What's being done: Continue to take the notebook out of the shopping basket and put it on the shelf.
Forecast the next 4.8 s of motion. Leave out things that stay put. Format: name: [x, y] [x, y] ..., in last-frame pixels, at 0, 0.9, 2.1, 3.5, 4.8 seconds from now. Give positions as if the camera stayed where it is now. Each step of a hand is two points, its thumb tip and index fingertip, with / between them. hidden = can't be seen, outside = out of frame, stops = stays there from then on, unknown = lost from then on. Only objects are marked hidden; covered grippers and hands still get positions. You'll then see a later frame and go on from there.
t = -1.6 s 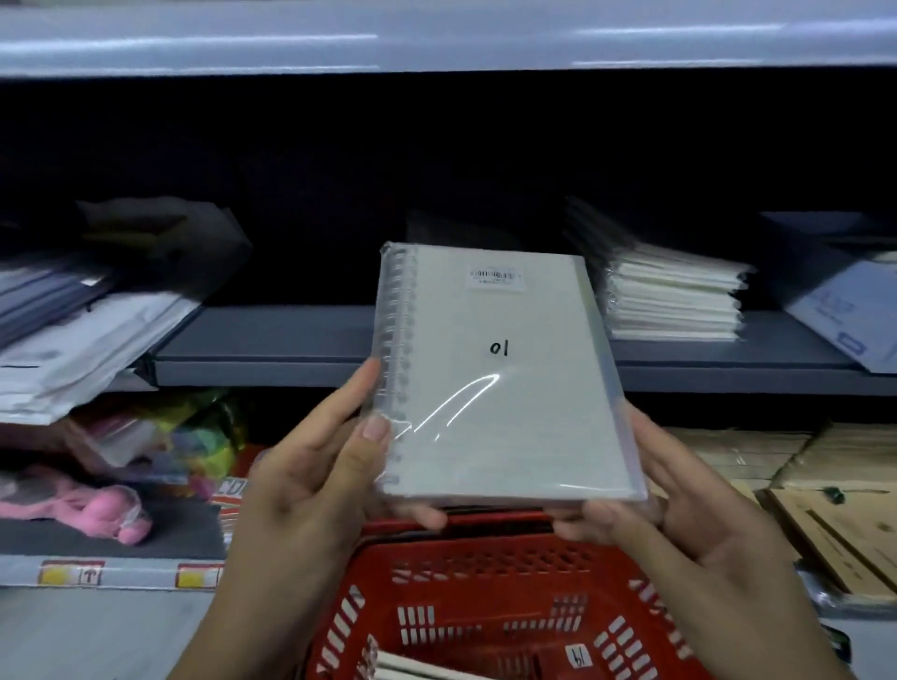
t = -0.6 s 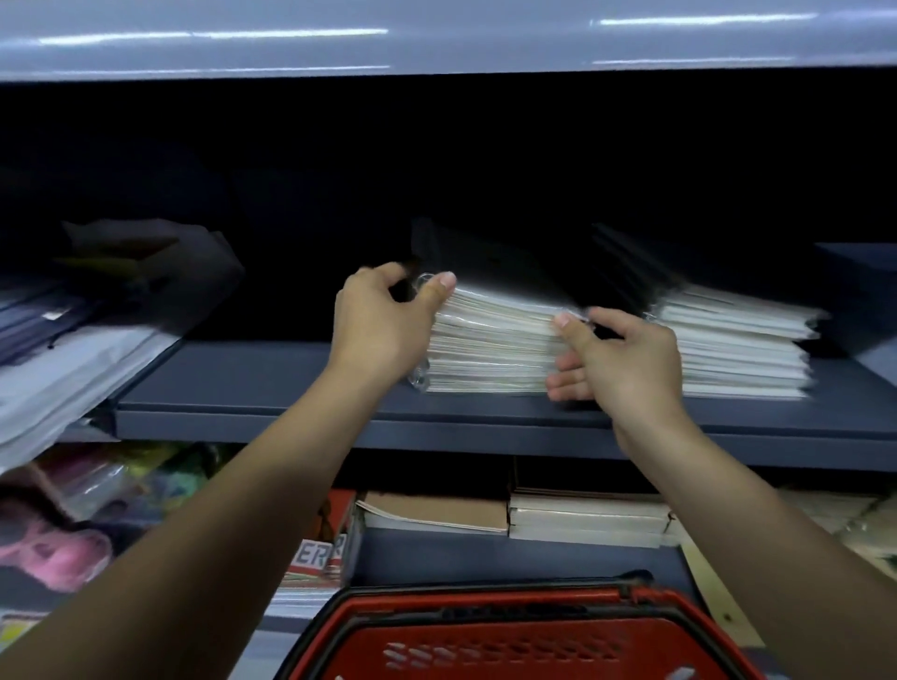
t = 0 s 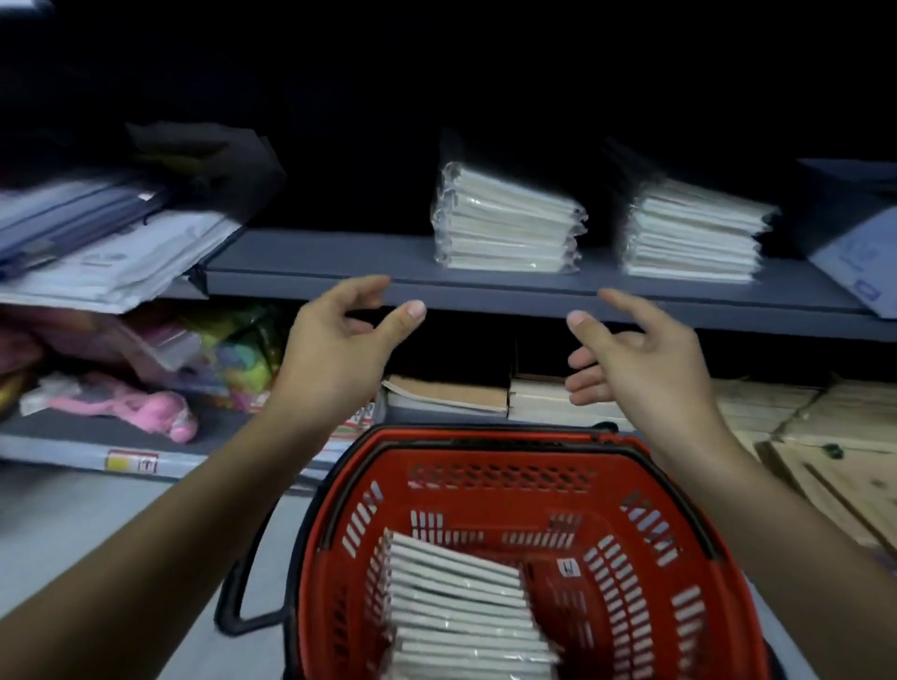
plastic-wrapped white spiral notebook: [455, 552] [453, 563] [460, 582] [425, 526] [337, 244]
left hand: [416, 300]/[390, 274] [445, 533]/[438, 522] [412, 559]/[413, 561] [276, 669]/[293, 566] [284, 263]/[259, 252]
right hand: [576, 311]/[602, 280] [464, 559]/[477, 549] [495, 582]/[516, 616] [543, 663]/[540, 573] [374, 271]/[394, 287]

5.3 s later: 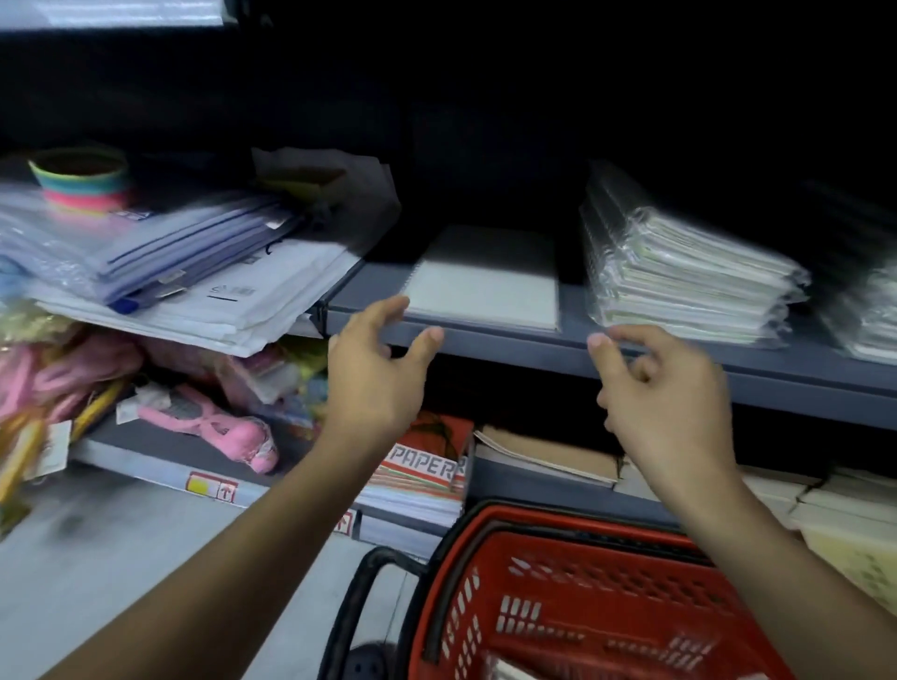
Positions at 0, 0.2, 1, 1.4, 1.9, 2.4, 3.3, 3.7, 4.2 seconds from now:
plastic-wrapped white spiral notebook: outside outside outside outside outside outside [464, 323] [467, 302] [484, 272]
left hand: [438, 324]/[408, 298] [490, 487]/[469, 466] [531, 648]/[511, 636] [520, 662]/[537, 670] outside outside [376, 333]/[389, 324] [401, 333]/[377, 307] [416, 291]/[380, 273]
right hand: [598, 332]/[598, 332] [662, 486]/[660, 507] outside outside outside outside [550, 367]/[554, 358] [544, 355]/[552, 350] [581, 316]/[578, 324]

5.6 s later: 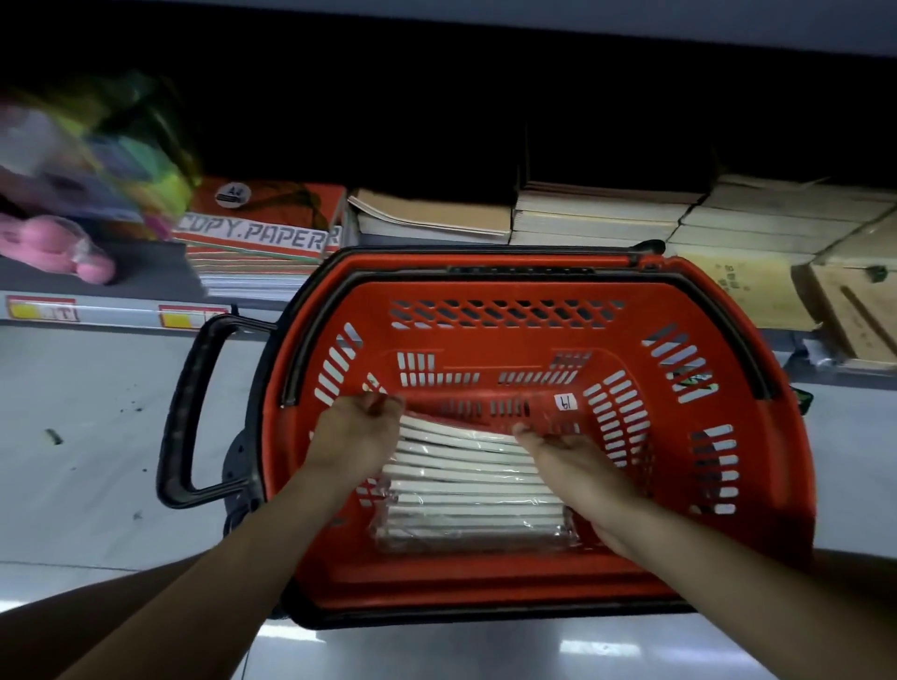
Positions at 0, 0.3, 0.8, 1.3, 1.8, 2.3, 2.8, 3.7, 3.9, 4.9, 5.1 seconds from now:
plastic-wrapped white spiral notebook: [460, 428] [484, 437] [493, 521] hidden outside outside outside outside stops
plastic-wrapped white spiral notebook: [460, 442] [460, 442] [460, 442] [460, 442] [460, 442] [460, 442] [460, 442] [460, 442] [460, 442] [490, 473] [485, 501]
left hand: [399, 393]/[405, 420] [396, 404]/[409, 424] [284, 537]/[345, 505] outside outside outside outside [361, 352]/[368, 345] [418, 410]/[423, 410] [404, 455]/[408, 443] [362, 512]/[372, 512]
right hand: [514, 416]/[511, 447] [547, 417]/[549, 444] [667, 541]/[610, 498] [490, 454]/[496, 232] outside outside outside [537, 442]/[530, 445] [531, 453]/[526, 474] [558, 455]/[558, 478] [588, 493]/[582, 488]

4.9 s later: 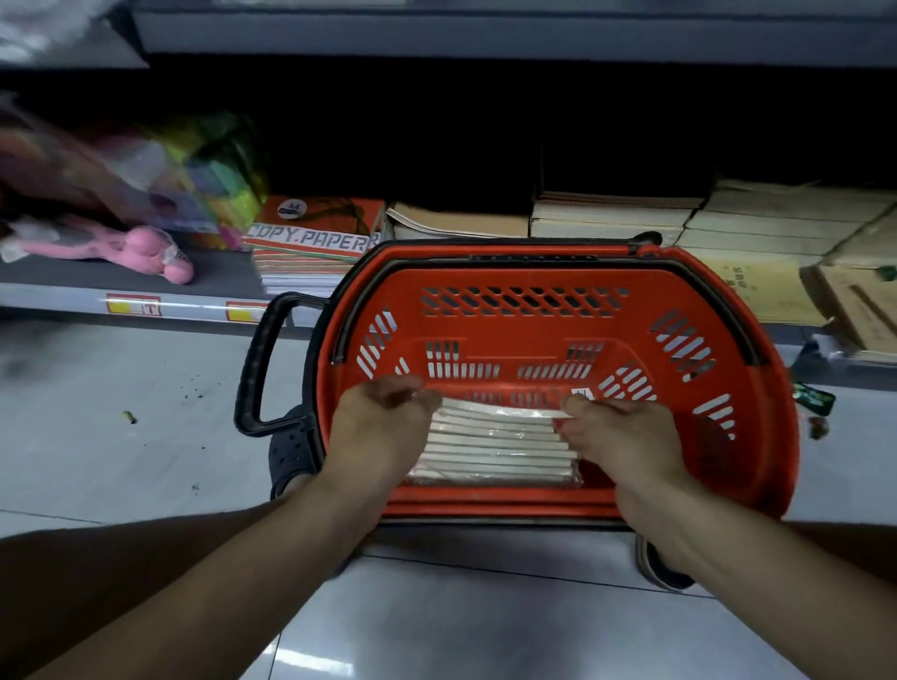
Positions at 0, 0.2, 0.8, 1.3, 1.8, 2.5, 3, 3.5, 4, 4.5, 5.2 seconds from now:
plastic-wrapped white spiral notebook: [502, 407] [495, 403] [306, 175] [284, 63] outside outside outside stops
plastic-wrapped white spiral notebook: [498, 419] [498, 419] [498, 419] [498, 419] [498, 419] [498, 419] [498, 419] [498, 419] [491, 412] [506, 384] outside
left hand: [431, 388]/[434, 383] [399, 410]/[406, 414] [111, 310]/[116, 185] [135, 152]/[148, 66] outside outside [322, 166]/[334, 164] [449, 368]/[444, 368] [438, 384]/[442, 400] [411, 415]/[422, 405] [48, 122]/outside
right hand: [561, 399]/[561, 419] [580, 411]/[577, 412] [446, 396]/[431, 309] [406, 207]/[387, 135] outside outside [515, 195]/[518, 222] [507, 394]/[522, 407] [537, 385]/[545, 438] [596, 389]/[581, 394] [409, 80]/outside

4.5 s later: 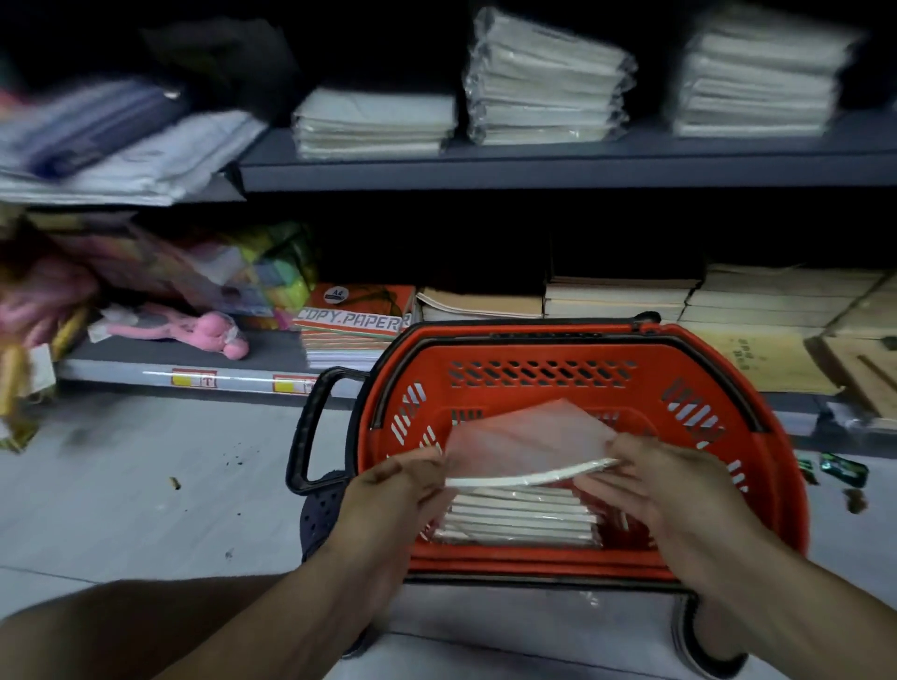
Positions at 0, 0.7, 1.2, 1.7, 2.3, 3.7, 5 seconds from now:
plastic-wrapped white spiral notebook: [524, 446] [329, 146] [348, 131] [369, 102] [374, 80] [376, 106] [376, 106]
plastic-wrapped white spiral notebook: [513, 492] [513, 492] [513, 492] [513, 492] [513, 492] [513, 492] [472, 379]
left hand: [442, 473]/[451, 464] [232, 272]/[203, 180] [263, 224]/[238, 141] [303, 151]/[291, 134] [322, 105]/[300, 94] [465, 442]/[463, 443] [364, 425]/[404, 397]
right hand: [604, 450]/[591, 455] [449, 241]/[460, 184] [449, 214]/[463, 174] [434, 155]/[448, 139] [447, 129]/[453, 118] [547, 435]/[551, 455] [587, 444]/[610, 389]

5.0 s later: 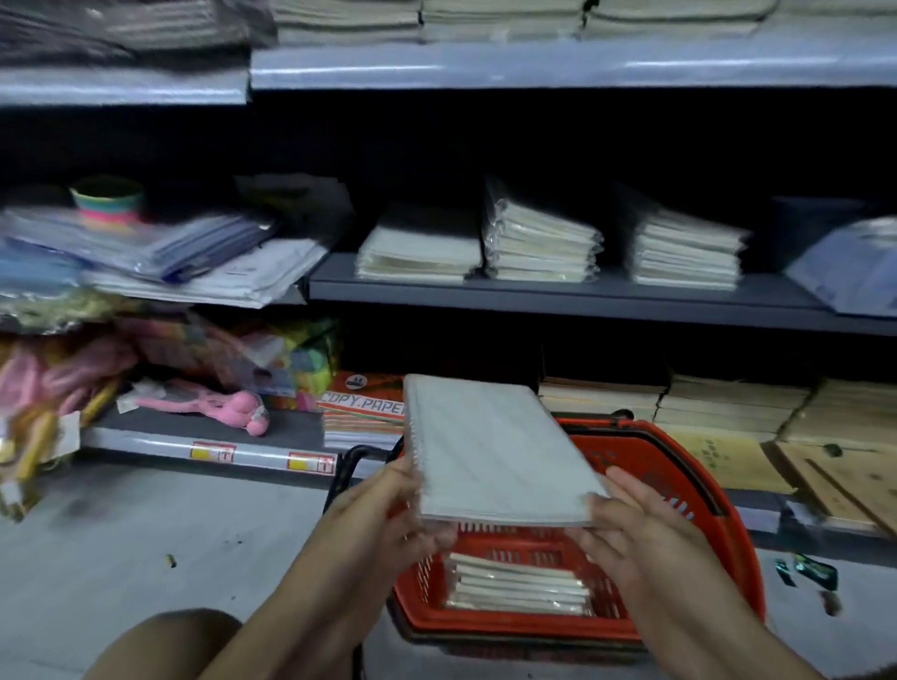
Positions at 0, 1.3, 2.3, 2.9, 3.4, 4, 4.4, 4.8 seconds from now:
plastic-wrapped white spiral notebook: [493, 451] [420, 264] [420, 233] stops
plastic-wrapped white spiral notebook: [512, 565] [512, 565] [512, 565] [512, 565] [512, 565] [517, 562] [528, 553] [533, 518]
left hand: [424, 477]/[451, 459] [354, 277]/[371, 265] [373, 236]/[357, 235] [389, 312]/[372, 296] [477, 471]/[466, 466] [473, 538]/[475, 558] [477, 516]/[474, 539] [471, 546]/[461, 540]
right hand: [580, 501]/[595, 464] [472, 293]/[470, 272] [463, 249]/[472, 255] [509, 310]/[516, 308] [554, 494]/[563, 513] [558, 555]/[562, 572] [570, 555]/[575, 565] [597, 556]/[585, 548]

